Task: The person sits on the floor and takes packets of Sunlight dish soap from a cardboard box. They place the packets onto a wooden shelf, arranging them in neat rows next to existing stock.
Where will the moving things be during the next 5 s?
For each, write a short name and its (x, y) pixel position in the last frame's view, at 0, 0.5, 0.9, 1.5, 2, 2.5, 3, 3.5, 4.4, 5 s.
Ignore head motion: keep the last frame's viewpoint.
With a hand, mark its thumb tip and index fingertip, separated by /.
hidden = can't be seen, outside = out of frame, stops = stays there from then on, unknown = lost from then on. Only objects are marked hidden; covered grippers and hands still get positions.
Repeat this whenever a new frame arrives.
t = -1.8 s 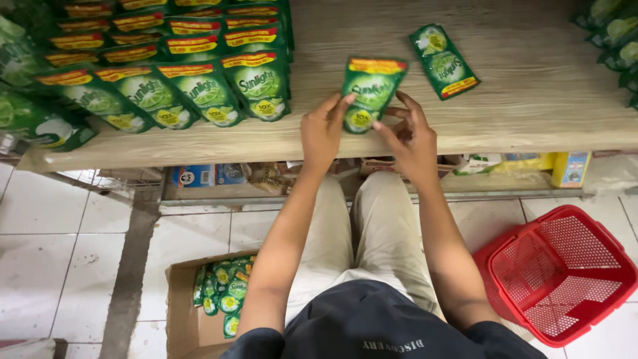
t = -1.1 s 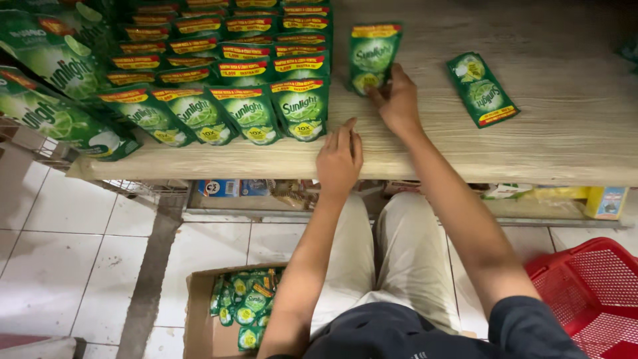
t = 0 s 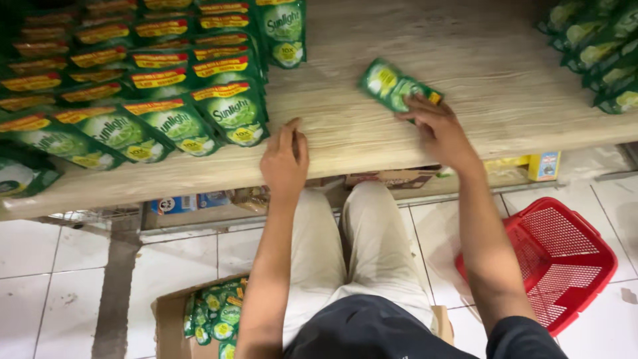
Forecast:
green Sunlight dish soap packet: (401, 90) (401, 103) (388, 131) (378, 126) (329, 95) (289, 48) (276, 74) hidden hidden hidden
bunch of green Sunlight packets: hidden hidden hidden hidden hidden hidden hidden (211, 325) (234, 297) (244, 289)
left hand: (298, 132)/(298, 120) (362, 99)/(361, 83) (375, 138)/(371, 132) (341, 134)/(342, 120) (301, 147)/(298, 140) (302, 147)/(299, 140) (295, 175)/(291, 163) (220, 335)/(214, 330) (250, 276)/(230, 265) (259, 262)/(240, 270)
right hand: (420, 125)/(401, 116) (409, 145)/(411, 121) (418, 148)/(424, 130) (385, 135)/(380, 134) (327, 123)/(341, 102) (296, 79)/(305, 61) (288, 84)/(292, 56) (203, 302)/(182, 278) (251, 266)/(247, 255) (248, 269)/(245, 259)

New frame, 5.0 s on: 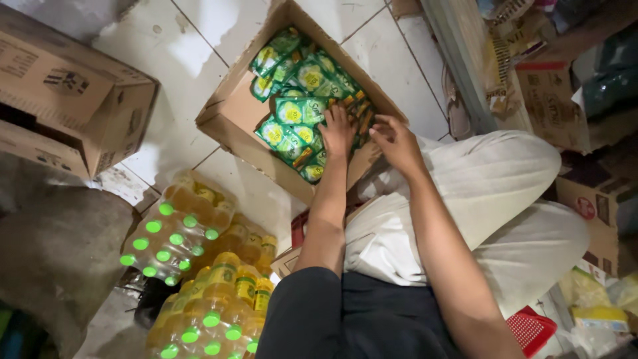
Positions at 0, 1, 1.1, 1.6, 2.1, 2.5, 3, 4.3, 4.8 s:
bunch of green Sunlight packets: (317, 118) (339, 116) (336, 118) (406, 171) hidden hidden hidden hidden hidden
left hand: (356, 119)/(338, 102) (308, 116)/(308, 95) (303, 121)/(299, 99) (360, 151)/(361, 128) outside outside outside outside outside
right hand: (371, 130)/(378, 115) (367, 129)/(375, 115) (368, 130)/(375, 116) (428, 185)/(437, 156) outside outside outside outside outside

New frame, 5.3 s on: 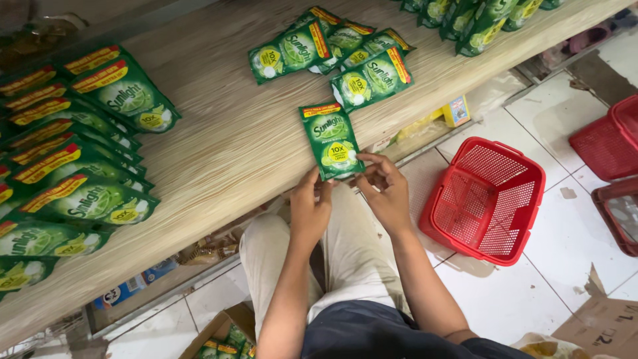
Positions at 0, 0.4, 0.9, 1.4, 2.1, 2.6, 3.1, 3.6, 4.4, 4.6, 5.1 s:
green Sunlight dish soap packet: (332, 142) (346, 145) (355, 156) (364, 151) (351, 167) (359, 182) (356, 172) (343, 175) (294, 159) (289, 124) (256, 126)
left hand: (330, 180)/(328, 160) (352, 187)/(347, 165) (362, 189)/(353, 164) (355, 175)/(358, 165) (341, 154)/(344, 150) (354, 166)/(352, 158) (340, 158)/(338, 158) (334, 158)/(331, 154) (278, 145)/(273, 133) (245, 141)/(226, 120) (222, 173)/(216, 165)
right hand: (358, 176)/(361, 156) (378, 170)/(386, 148) (380, 178)/(380, 163) (373, 186)/(378, 162) (361, 184)/(361, 168) (363, 173)/(367, 163) (376, 162)/(375, 155) (356, 161)/(359, 152) (314, 154)/(312, 148) (310, 125)/(310, 126) (267, 148)/(280, 126)

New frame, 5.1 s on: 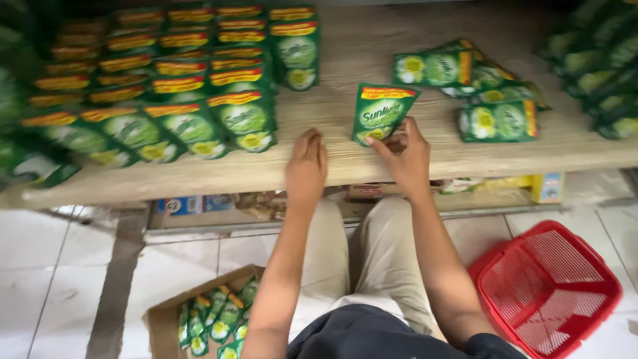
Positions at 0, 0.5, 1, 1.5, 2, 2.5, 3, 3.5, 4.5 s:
green Sunlight dish soap packet: (381, 114) (302, 75) (293, 69) (298, 66) stops
green Sunlight dish soap packet: (497, 122) (497, 122) (497, 122) (497, 122) (485, 136) (460, 170) (455, 163) (451, 168) (459, 177)
left hand: (321, 143)/(319, 135) (322, 147)/(318, 139) (322, 146)/(318, 138) (317, 144)/(317, 136) (378, 173)/(380, 151) (433, 200)/(444, 181) (424, 192)/(432, 169) (420, 203)/(427, 175) (435, 183)/(442, 179)
right hand: (370, 139)/(390, 124) (305, 103)/(321, 88) (305, 101)/(310, 85) (355, 99)/(357, 86) (460, 165)/(465, 146) (450, 206)/(454, 192) (454, 198)/(481, 183) (450, 209)/(461, 189) (459, 205)/(457, 194)

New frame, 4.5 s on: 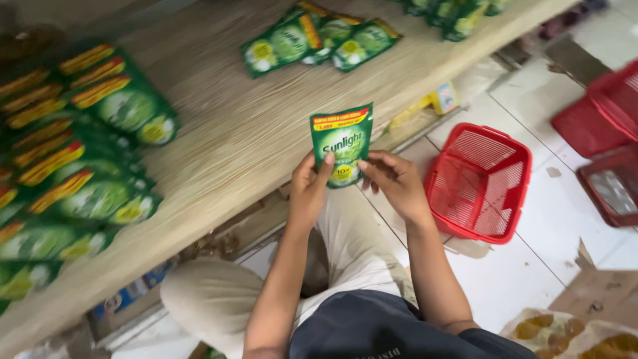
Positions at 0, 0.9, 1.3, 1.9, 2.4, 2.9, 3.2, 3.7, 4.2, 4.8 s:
green Sunlight dish soap packet: (341, 146) (188, 126) (143, 123) (141, 117) stops
green Sunlight dish soap packet: (280, 45) (280, 45) (280, 45) (296, 44) (257, 101) (248, 109) (251, 114) (274, 144) (225, 134) (174, 139)
left hand: (332, 157)/(339, 150) (201, 174)/(182, 156) (204, 174)/(193, 156) (208, 171)/(207, 159) (207, 171)/(209, 163) (201, 161)/(197, 148) (248, 125)/(233, 113) (263, 146)/(264, 138) (210, 154)/(201, 140) (204, 181)/(187, 179)
right hand: (363, 166)/(360, 156) (222, 142)/(229, 126) (190, 139)/(190, 122) (235, 91)/(238, 58) (279, 110)/(277, 96) (282, 154)/(272, 136) (277, 149)/(277, 124) (300, 156)/(304, 149) (259, 130)/(253, 132) (207, 159)/(215, 141)

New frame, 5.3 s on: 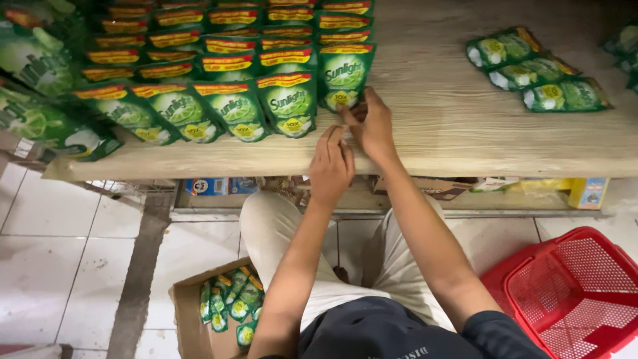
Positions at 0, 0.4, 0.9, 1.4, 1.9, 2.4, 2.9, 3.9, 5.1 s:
green Sunlight dish soap packet: (565, 96) (565, 96) (496, 111) (468, 129) (480, 136) (469, 170) (477, 157) (351, 99) (339, 91)
left hand: (343, 142)/(341, 127) (342, 145)/(345, 130) (387, 152)/(390, 132) (434, 160)/(439, 138) (441, 166)/(443, 142) (451, 169)/(449, 147) (453, 161)/(454, 139) (336, 156)/(337, 143) (342, 158)/(346, 146)
right hand: (339, 107)/(353, 97) (477, 85)/(504, 63) (463, 145)/(471, 125) (456, 169)/(466, 153) (479, 177)/(492, 160) (476, 220)/(483, 200) (476, 181)/(474, 175) (351, 127)/(361, 118) (486, 91)/(507, 68)

